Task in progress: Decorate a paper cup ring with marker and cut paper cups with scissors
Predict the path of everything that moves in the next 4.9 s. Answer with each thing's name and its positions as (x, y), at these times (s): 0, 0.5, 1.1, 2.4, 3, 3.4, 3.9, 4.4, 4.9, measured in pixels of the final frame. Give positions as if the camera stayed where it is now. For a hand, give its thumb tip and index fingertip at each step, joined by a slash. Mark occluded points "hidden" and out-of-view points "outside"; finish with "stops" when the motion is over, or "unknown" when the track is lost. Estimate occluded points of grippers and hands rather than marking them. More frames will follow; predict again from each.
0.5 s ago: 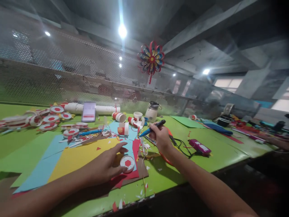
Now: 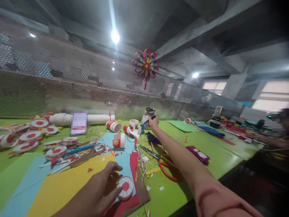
dotted paper cup ring with red center: (126, 187) (125, 185) (125, 187) (123, 182) (123, 177) (123, 175) (122, 174) (121, 173) (123, 171)
left hand: (123, 184)/(122, 173) (118, 202)/(126, 169) (125, 200)/(128, 167) (122, 193)/(125, 158) (123, 188)/(122, 154) (123, 186)/(123, 152) stops

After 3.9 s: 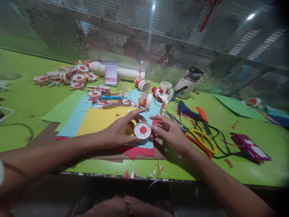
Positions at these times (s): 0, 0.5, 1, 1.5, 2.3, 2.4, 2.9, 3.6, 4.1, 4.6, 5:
dotted paper cup ring with red center: (143, 130) (142, 129) (144, 128) (147, 129) (147, 133) (146, 134) (146, 133) (145, 123) (142, 125) stops
left hand: (141, 139)/(146, 110) (141, 137)/(146, 110) (143, 139)/(148, 111) (142, 132)/(145, 115) (142, 130)/(145, 121) (142, 131)/(145, 122) (141, 130)/(145, 121) (142, 130)/(145, 118) (140, 135)/(144, 116) (140, 135)/(144, 114) (142, 134)/(142, 120)
right hand: (151, 127)/(150, 119) (152, 127)/(150, 119) (151, 128)/(150, 118) (152, 126)/(150, 118) (151, 128)/(149, 119) (151, 128)/(149, 119) (151, 127)/(149, 119) (150, 127)/(151, 117) (145, 135)/(146, 128) (145, 134)/(145, 135) (147, 133)/(146, 135)

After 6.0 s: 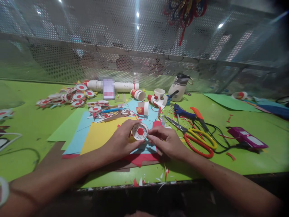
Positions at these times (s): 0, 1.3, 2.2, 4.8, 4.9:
left hand: (143, 139)/(142, 125) (144, 143)/(142, 127) (145, 140)/(142, 127) (144, 138)/(135, 128) (144, 138)/(136, 128)

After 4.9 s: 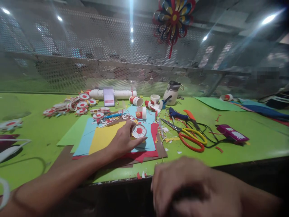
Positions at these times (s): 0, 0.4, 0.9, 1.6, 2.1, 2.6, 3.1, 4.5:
dotted paper cup ring with red center: (139, 131) (138, 129) (139, 128) (139, 128) (138, 125) (136, 125) (133, 124) (139, 134)
left hand: (144, 137)/(137, 129) (141, 136)/(136, 123) (140, 138)/(138, 122) (142, 133)/(141, 121) (144, 129)/(139, 121) (140, 129)/(138, 119) (137, 126)/(135, 120) (143, 138)/(140, 130)
right hand: (165, 175)/(154, 181) (145, 133)/(144, 135) (143, 135)/(143, 137) (168, 137)/(166, 140) (207, 111)/(208, 114) (168, 126)/(168, 129) (166, 110)/(168, 114) (223, 94)/(221, 96)

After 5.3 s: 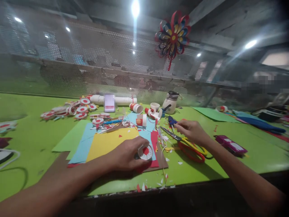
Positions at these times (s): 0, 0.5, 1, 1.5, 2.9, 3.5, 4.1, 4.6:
dotted paper cup ring with red center: (145, 152) (146, 156) (143, 145) (138, 128) (135, 125) (139, 129) stops
scissors with orange and yellow handles: (182, 142) (182, 142) (183, 141) hidden (173, 145) (175, 150) stops
left hand: (147, 161)/(150, 147) (149, 165)/(154, 153) (145, 152)/(145, 139) (142, 135)/(143, 122) (135, 134)/(139, 111) (139, 139)/(142, 115) (139, 138)/(142, 116) (139, 139)/(145, 123)
right hand: (175, 126)/(176, 131) (179, 129)/(179, 133) (192, 149)/(188, 144) unknown

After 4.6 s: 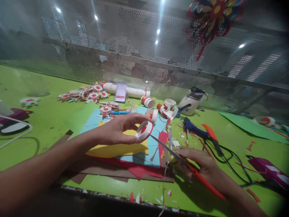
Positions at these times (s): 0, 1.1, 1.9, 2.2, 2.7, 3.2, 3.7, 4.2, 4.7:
left hand: (142, 141)/(153, 123) (141, 145)/(154, 123) (140, 147)/(155, 125) (140, 147)/(155, 125) (139, 147)/(154, 125) (137, 145)/(154, 125) (137, 144)/(154, 126) (142, 145)/(153, 127) (143, 142)/(152, 126)
right hand: (182, 165)/(172, 159) (183, 169)/(176, 169) (177, 170)/(171, 163) (179, 171)/(171, 164) (179, 172)/(172, 167) (180, 170)/(171, 164) (179, 168)/(171, 161) (180, 169)/(172, 161) (181, 165)/(173, 157)

